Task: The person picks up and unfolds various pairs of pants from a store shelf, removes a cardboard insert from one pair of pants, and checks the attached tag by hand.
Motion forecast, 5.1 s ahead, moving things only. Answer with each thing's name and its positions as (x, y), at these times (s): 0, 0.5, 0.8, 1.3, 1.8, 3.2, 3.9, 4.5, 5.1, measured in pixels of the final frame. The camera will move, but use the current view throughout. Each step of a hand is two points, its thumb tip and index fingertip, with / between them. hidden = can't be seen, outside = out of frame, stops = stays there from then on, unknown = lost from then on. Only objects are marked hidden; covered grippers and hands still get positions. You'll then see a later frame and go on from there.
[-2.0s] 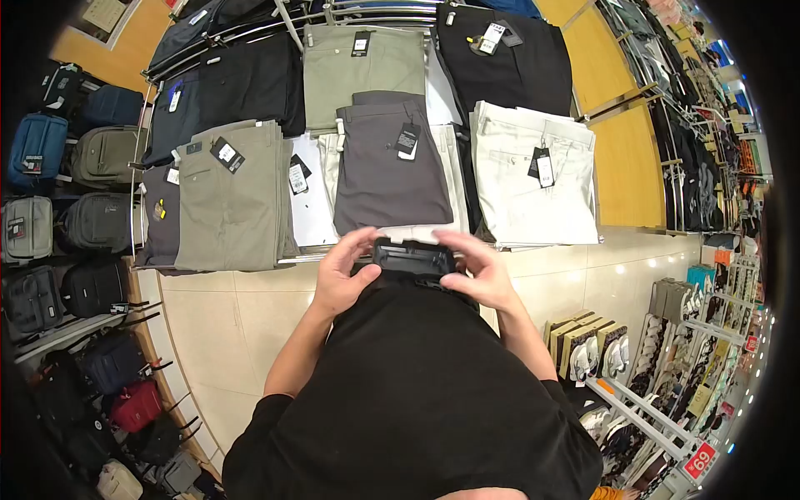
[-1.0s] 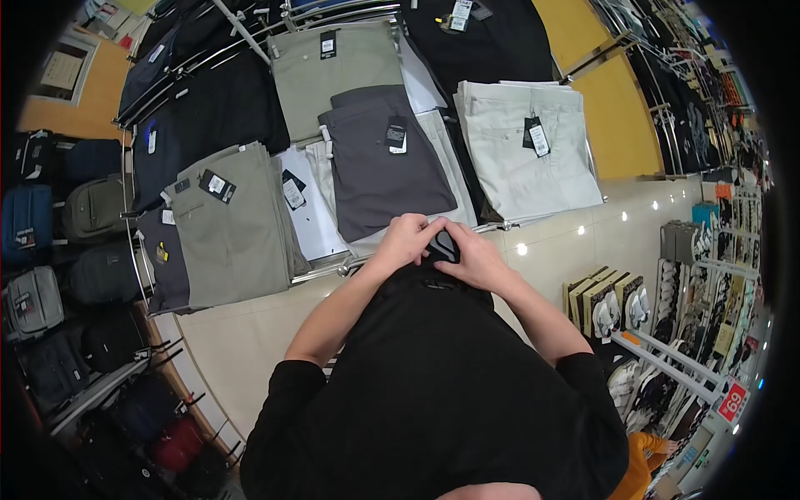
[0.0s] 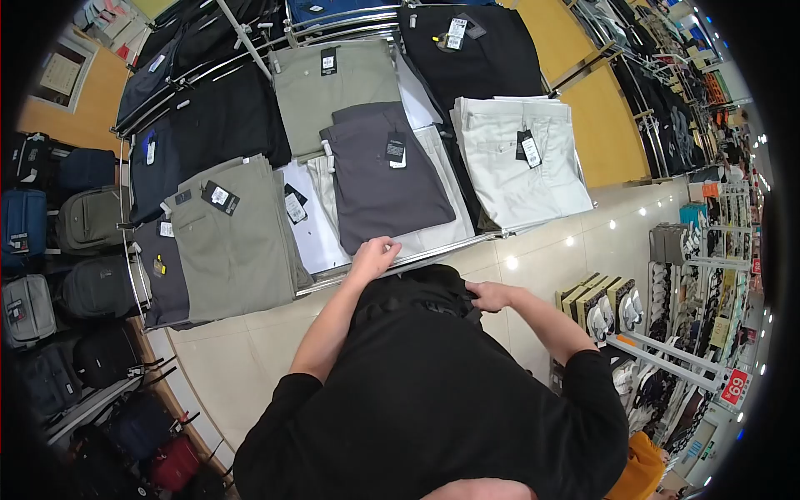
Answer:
folded dark gray pants: (388, 177) (388, 177) (388, 177) (388, 177) (388, 177) (385, 173) (384, 159) stops
left hand: (399, 245)/(393, 250) (394, 242)/(388, 245) (390, 242)/(386, 246) (388, 236)/(384, 241) (348, 170)/(335, 164) (349, 118)/(342, 124) (342, 108)/(335, 111) (349, 122)/(343, 124) (363, 138)/(355, 135)
right hand: (472, 309)/(465, 293) (466, 295)/(471, 291) (471, 302)/(461, 296) (472, 292)/(475, 292) (441, 163)/(445, 171) (396, 110)/(403, 111) (385, 91)/(393, 92) (392, 107)/(394, 110) (402, 120)/(406, 121)

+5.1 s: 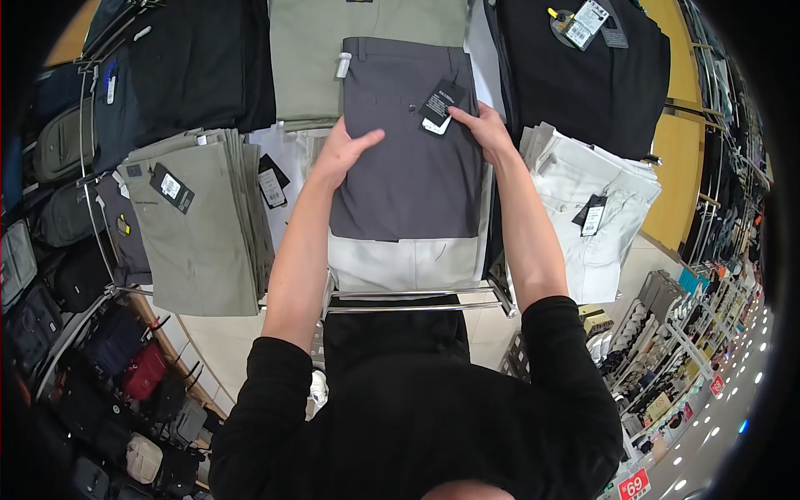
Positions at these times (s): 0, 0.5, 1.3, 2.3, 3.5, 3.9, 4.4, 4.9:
folded dark gray pants: (406, 141) (408, 144) (409, 147) (406, 151) (401, 156) stops
left hand: (382, 131)/(373, 113) (385, 162)/(380, 148) (359, 205)/(357, 199) (357, 209)/(349, 202) (353, 171)/(347, 167) (358, 173)/(348, 174) (364, 108)/(337, 100) (361, 95)/(354, 89)
right hand: (451, 110)/(457, 106) (457, 206)/(466, 205) (459, 213)/(467, 204) (463, 196)/(464, 195) (468, 146)/(458, 150) (462, 147)/(460, 151) (457, 102)/(469, 101) (448, 97)/(448, 99)

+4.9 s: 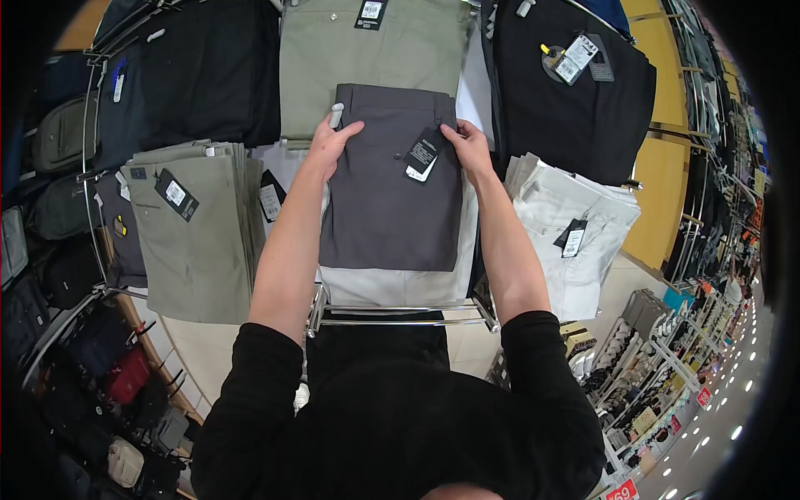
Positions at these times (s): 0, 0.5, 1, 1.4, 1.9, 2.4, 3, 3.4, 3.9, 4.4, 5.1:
folded dark gray pants: (394, 179) (392, 180) (391, 175) (393, 176) (394, 175) (396, 174) (394, 175) (395, 180) (395, 182) (395, 188) (395, 199)
left hand: (363, 121)/(356, 114) (361, 119)/(360, 112) (345, 110)/(346, 107) (346, 112)/(348, 107) (346, 111)/(344, 108) (362, 120)/(356, 115) (356, 120)/(347, 111) (374, 141)/(367, 131) (370, 130)/(368, 119) (371, 143)/(365, 130) (366, 156)/(363, 146)
right hand: (442, 126)/(442, 127) (438, 113)/(444, 110) (432, 98)/(437, 96) (432, 105)/(437, 103) (443, 93)/(449, 97) (435, 107)/(436, 106) (442, 147)/(441, 143) (442, 218)/(442, 215) (428, 246)/(428, 240) (435, 246)/(437, 239) (444, 145)/(470, 140)

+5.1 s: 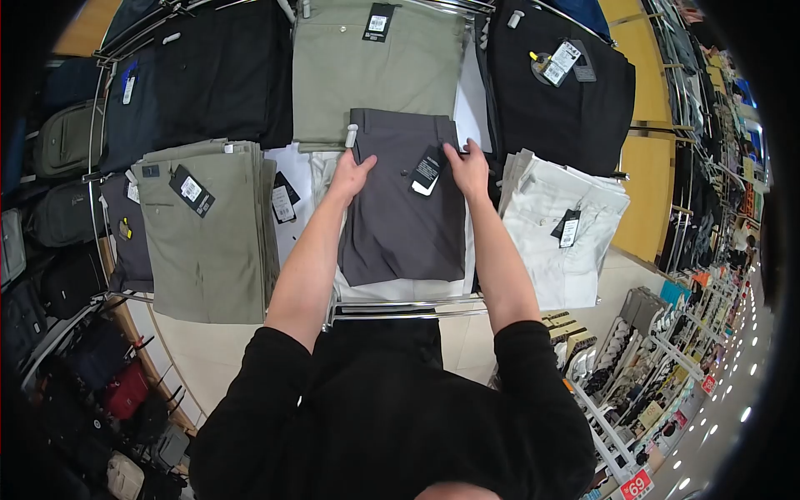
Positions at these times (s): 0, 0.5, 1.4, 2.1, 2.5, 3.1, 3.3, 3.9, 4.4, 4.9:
folded dark gray pants: (402, 197) (404, 195) (400, 226) (278, 376) (137, 347) (69, 292) (81, 283) (144, 224) (140, 228) (126, 236)
left hand: (375, 157)/(372, 149) (373, 156)/(370, 147) (339, 240)/(343, 218) (210, 405)/(198, 389) (117, 376)/(105, 365) (56, 314)/(51, 302) (57, 297)/(57, 283) (107, 202)/(111, 195) (117, 253)/(110, 242) (124, 272)/(120, 261)
right hand: (447, 145)/(469, 141) (438, 133)/(437, 137) (467, 265)/(470, 241) (347, 461)/(336, 454) (143, 399)/(130, 388) (60, 321)/(56, 309) (63, 290)/(63, 271) (130, 182)/(136, 176) (135, 181)/(140, 177) (120, 243)/(108, 214)

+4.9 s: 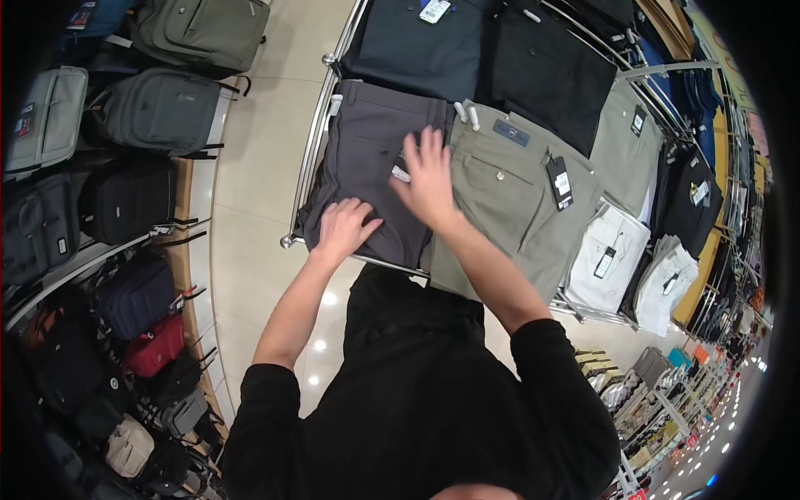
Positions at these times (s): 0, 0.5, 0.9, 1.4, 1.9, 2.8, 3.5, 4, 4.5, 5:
left hand: (378, 220)/(369, 202) (359, 240)/(349, 226) (384, 166)/(376, 133) (378, 167)/(369, 132) (472, 239)/(473, 213) (491, 263)/(481, 237) (578, 271)/(570, 256) (577, 258)/(563, 257) (567, 242)/(556, 246) (570, 259)/(559, 252)
right hand: (396, 179)/(413, 135) (399, 248)/(408, 195) (396, 248)/(402, 197) (404, 247)/(412, 209) (509, 267)/(531, 249) (543, 321)/(551, 300) (589, 297)/(585, 288) (614, 277)/(628, 264) (610, 272)/(623, 255) (610, 271)/(623, 255)

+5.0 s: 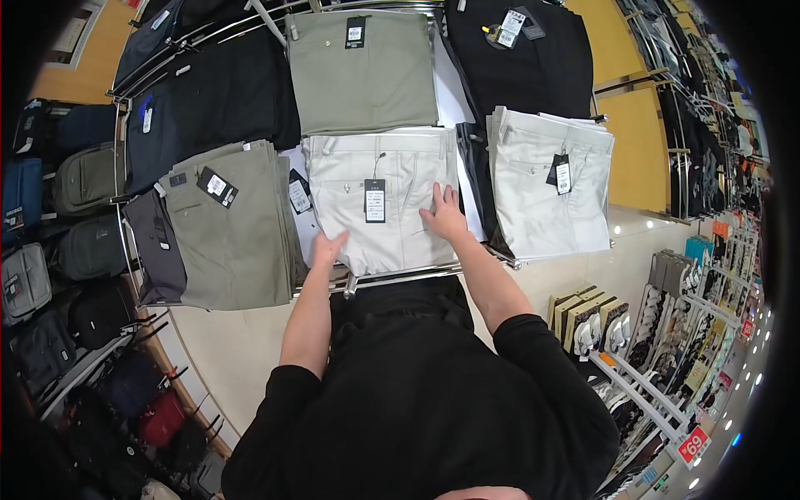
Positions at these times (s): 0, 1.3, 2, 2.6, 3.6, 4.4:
left hand: (340, 229)/(330, 228) (340, 242)/(332, 239) (348, 248)/(343, 243) (357, 246)/(352, 242) (517, 228)/(496, 217) (495, 221)/(485, 208)
right hand: (422, 212)/(438, 182) (418, 248)/(421, 216) (413, 251)/(416, 224) (418, 250)/(416, 231) (592, 206)/(599, 201) (588, 215)/(597, 214)

